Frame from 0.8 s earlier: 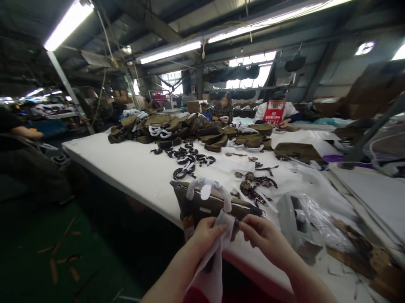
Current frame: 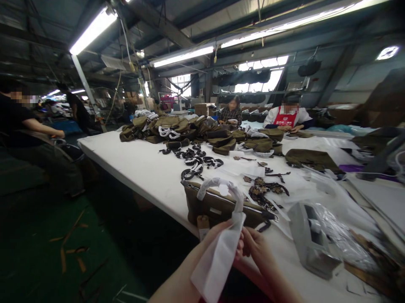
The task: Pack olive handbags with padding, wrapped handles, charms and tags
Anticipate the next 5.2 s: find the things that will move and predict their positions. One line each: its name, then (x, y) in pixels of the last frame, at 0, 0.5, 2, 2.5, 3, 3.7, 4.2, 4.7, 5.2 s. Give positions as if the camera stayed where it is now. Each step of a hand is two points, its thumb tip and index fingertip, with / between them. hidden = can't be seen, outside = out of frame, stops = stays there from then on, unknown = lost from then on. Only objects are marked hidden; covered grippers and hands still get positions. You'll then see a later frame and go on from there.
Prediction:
white protective wrapping sleeve: (220, 259) (230, 243) (223, 248) (224, 249) (226, 250) (228, 244) (231, 245) (231, 249) (237, 246)
left hand: (232, 218)/(242, 239) (228, 253)/(224, 232) (217, 274)/(213, 271) unknown
right hand: (241, 227)/(240, 242) (225, 243)/(228, 253) (230, 231)/(226, 251) (334, 243)/(330, 254) (325, 271)/(325, 286) (227, 270)/(228, 283) (227, 270)/(221, 272) (224, 266)/(224, 268) (265, 237)/(264, 230)

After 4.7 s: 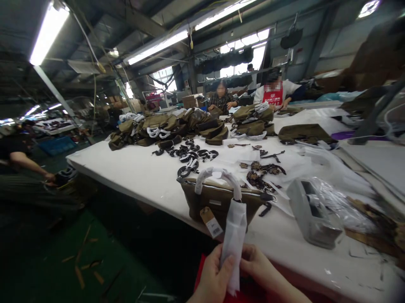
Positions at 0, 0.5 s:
left hand: (233, 255)/(237, 250) (177, 210)/(179, 207)
right hand: (229, 261)/(229, 262) (265, 224)/(264, 217)

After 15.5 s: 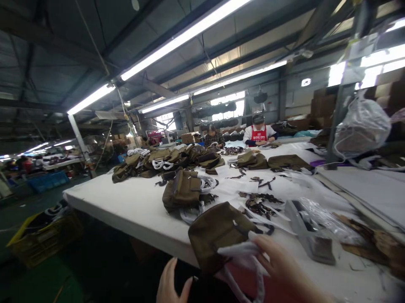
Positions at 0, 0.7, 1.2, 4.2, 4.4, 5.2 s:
olive handbag with wrapped handles: (221, 236) outside outside hidden hidden hidden
brown cardboard tag: hidden hidden hidden outside (384, 262) (389, 274)
large white padding paper sheet: (373, 192) (373, 192) (373, 192) (373, 192) (373, 192) outside
left hand: (190, 268)/(180, 249) outside (259, 295)/outside unknown
right hand: (257, 254)/(250, 253) (264, 256)/(256, 247) outside outside (399, 247)/(381, 235) outside

